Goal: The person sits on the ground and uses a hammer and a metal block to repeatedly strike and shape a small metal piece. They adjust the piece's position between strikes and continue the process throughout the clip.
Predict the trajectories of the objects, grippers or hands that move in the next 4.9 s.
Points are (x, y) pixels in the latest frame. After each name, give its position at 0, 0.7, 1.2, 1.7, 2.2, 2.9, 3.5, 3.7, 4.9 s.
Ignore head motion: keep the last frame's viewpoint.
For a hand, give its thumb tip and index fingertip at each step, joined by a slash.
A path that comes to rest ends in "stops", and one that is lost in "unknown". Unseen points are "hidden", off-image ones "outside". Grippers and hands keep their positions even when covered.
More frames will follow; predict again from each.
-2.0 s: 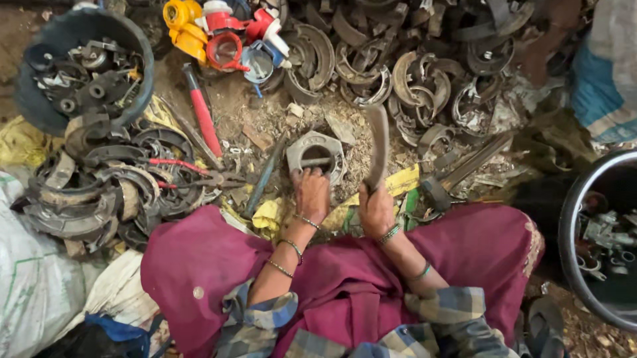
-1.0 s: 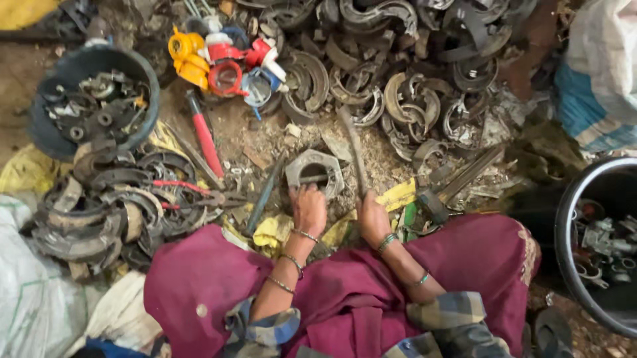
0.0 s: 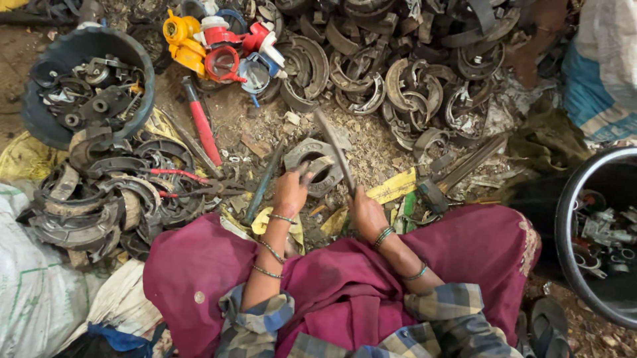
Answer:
curved metal chopping knife: (337, 152) (339, 150) (369, 141) (391, 139) (380, 145) (338, 149) (381, 136) (340, 156) (347, 164)
curved metal brake shoe: (317, 167) (325, 174) (325, 174) (327, 178) (330, 178) (327, 181) (324, 178) (322, 178) (275, 146)
left hand: (313, 173)/(306, 162) (309, 187)/(310, 185) (312, 187)/(313, 186) (312, 187)/(314, 189) (308, 190)/(310, 191) (311, 185)/(311, 188) (308, 191)/(310, 194) (307, 184)/(309, 186) (264, 149)/(272, 148)
right hand: (349, 198)/(359, 197) (352, 197)/(361, 194) (360, 194)/(366, 189) (363, 188)/(371, 186) (358, 187)/(365, 184) (349, 196)/(358, 194) (358, 191)/(366, 188) (347, 192)/(356, 188) (345, 202)/(353, 199)

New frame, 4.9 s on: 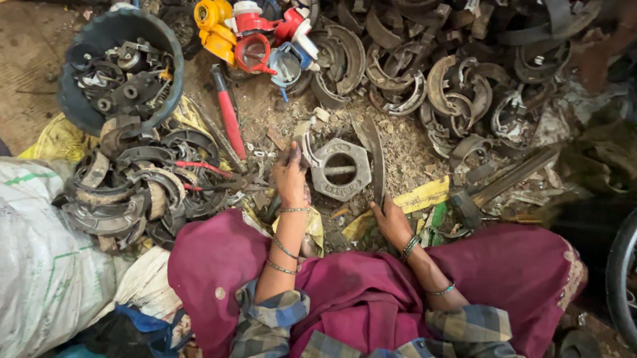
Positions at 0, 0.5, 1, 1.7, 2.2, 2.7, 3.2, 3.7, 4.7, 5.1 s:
curved metal chopping knife: (378, 164) (376, 164) (377, 163) (378, 166) (376, 165) (352, 154) (361, 149) (380, 143) (432, 143) (425, 125)
curved metal brake shoe: (306, 142) (309, 146) (313, 144) (326, 136) (334, 142) (341, 146) stops
left hand: (294, 145)/(302, 143) (293, 145)/(301, 142) (298, 148)/(298, 138) (306, 144)/(303, 136) (323, 145)/(324, 144) (335, 152)/(331, 145) stops
right hand: (372, 204)/(381, 201) (369, 204)/(379, 201) (370, 205)/(381, 202) (369, 205)/(380, 199) (372, 208)/(376, 198) (370, 209)/(378, 186) (372, 205)/(381, 195) (380, 201)/(390, 195) (391, 198)/(400, 194) (396, 194)/(407, 189)

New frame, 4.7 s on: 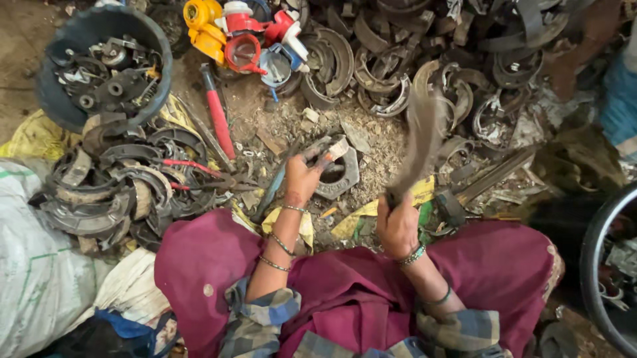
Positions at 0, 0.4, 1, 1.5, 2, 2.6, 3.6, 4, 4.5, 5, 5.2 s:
curved metal chopping knife: (420, 149) (413, 131) (370, 162) (338, 139) (345, 132) (401, 122) (443, 162) (431, 125) (459, 135) (378, 133) (344, 146)
right hand: (380, 202)/(389, 198) (385, 198)/(396, 193) (367, 197)/(376, 197) (367, 188)/(374, 184) (360, 184)/(369, 180) (384, 191)/(394, 185) (381, 196)/(389, 197) (389, 193)/(397, 190) (390, 193)/(399, 192) (371, 196)/(382, 187) (358, 201)/(369, 194)

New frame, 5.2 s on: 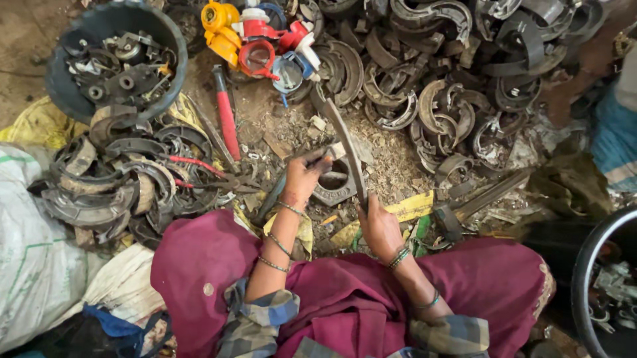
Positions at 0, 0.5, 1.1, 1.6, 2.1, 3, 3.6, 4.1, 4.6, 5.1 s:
curved metal chopping knife: (348, 152) (355, 150) (441, 169) (414, 170) (347, 145) (359, 144) (380, 154) (373, 170) (377, 168) (387, 159)
curved metal brake shoe: (333, 152) (339, 155) (343, 155) (344, 155) (340, 158) (341, 155) (335, 156) (337, 162) (354, 173) (355, 176)
left hand: (331, 161)/(330, 153) (336, 160)/(330, 152) (337, 162)/(330, 156) (338, 164)/(329, 158) (338, 165)/(331, 158) (331, 164)/(329, 158) (323, 163)/(318, 157) (340, 177)/(329, 166) (347, 202)/(346, 188) (353, 201)/(351, 193)
right hand: (360, 207)/(370, 200) (365, 205)/(375, 199) (382, 206)/(394, 199) (374, 202)/(382, 198) (365, 201)/(375, 194) (374, 198)/(384, 193) (376, 204)/(385, 199) (369, 215)/(379, 211) (372, 217)/(382, 201) (374, 215)/(384, 204)

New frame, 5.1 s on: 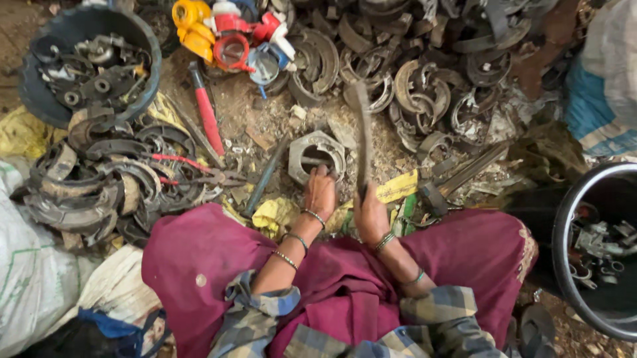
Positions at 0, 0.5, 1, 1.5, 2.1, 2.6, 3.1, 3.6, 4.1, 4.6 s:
curved metal chopping knife: (364, 139) (379, 145) (341, 149) (368, 138) (343, 144) (367, 146) (391, 155) (346, 143) (363, 138) (363, 141)

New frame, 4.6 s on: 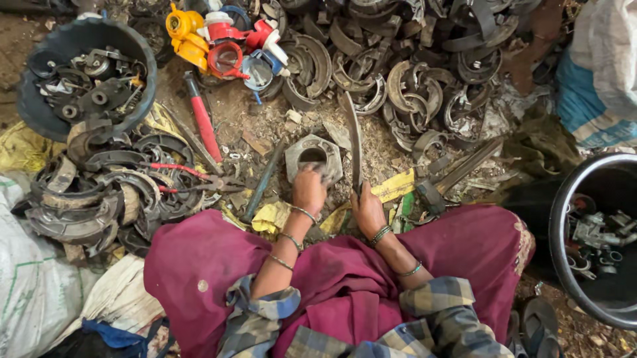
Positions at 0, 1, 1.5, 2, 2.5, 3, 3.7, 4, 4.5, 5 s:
curved metal chopping knife: (355, 142) (334, 148) (357, 128) (386, 107) (397, 126) (348, 141) (345, 156) stops
curved metal brake shoe: (325, 167) (305, 145) (307, 141) (304, 140) (306, 149) (308, 144) (281, 146) (290, 147) (300, 143) (302, 146)
left hand: (330, 180)/(323, 168) (289, 158)/(292, 147) (290, 155)/(291, 148) (293, 156)/(293, 157) (295, 161)/(294, 159) (304, 166)/(293, 139) (280, 141)/(264, 130) (285, 144)/(269, 134) (284, 146)/(275, 139) (287, 143)/(287, 142)
right hand: (352, 194)/(362, 188) (345, 199)/(353, 191) (357, 193)/(365, 189) (360, 184)/(371, 178) (360, 187)/(373, 182) (352, 197)/(362, 188) (346, 200)/(356, 192) (345, 201)/(355, 192) (343, 202)/(354, 195) (344, 202)/(354, 197)

